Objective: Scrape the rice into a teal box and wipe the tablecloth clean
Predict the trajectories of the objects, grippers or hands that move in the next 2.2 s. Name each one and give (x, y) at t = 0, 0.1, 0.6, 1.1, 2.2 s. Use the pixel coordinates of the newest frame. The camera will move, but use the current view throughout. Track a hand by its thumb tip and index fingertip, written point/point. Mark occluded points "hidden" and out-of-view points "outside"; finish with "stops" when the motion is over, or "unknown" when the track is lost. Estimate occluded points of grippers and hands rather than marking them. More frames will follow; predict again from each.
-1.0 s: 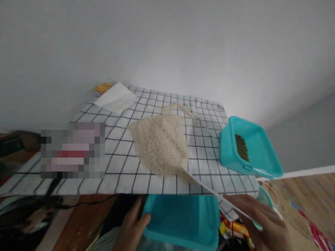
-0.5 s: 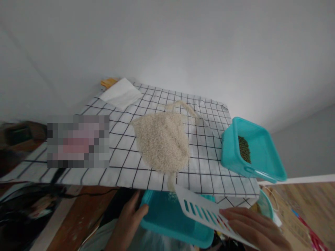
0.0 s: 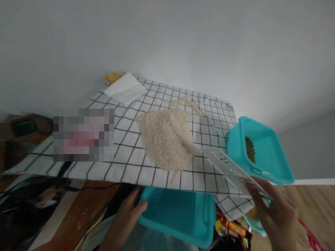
white slotted plastic scraper: (233, 172) (226, 171) (214, 196) (211, 209) (230, 165)
right hand: (248, 188)/(245, 184) (242, 184)/(238, 180) (237, 209)/(224, 200) (240, 223)/(229, 212) (243, 180)/(244, 175)

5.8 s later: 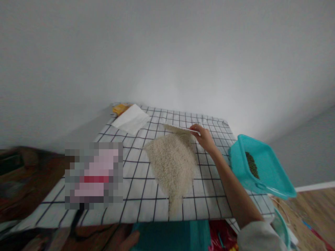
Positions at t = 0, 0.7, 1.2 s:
white slotted plastic scraper: (182, 129) (195, 144) (201, 188)
right hand: (191, 131)/(189, 131) (206, 149)/(203, 148) (215, 187)/(206, 186)

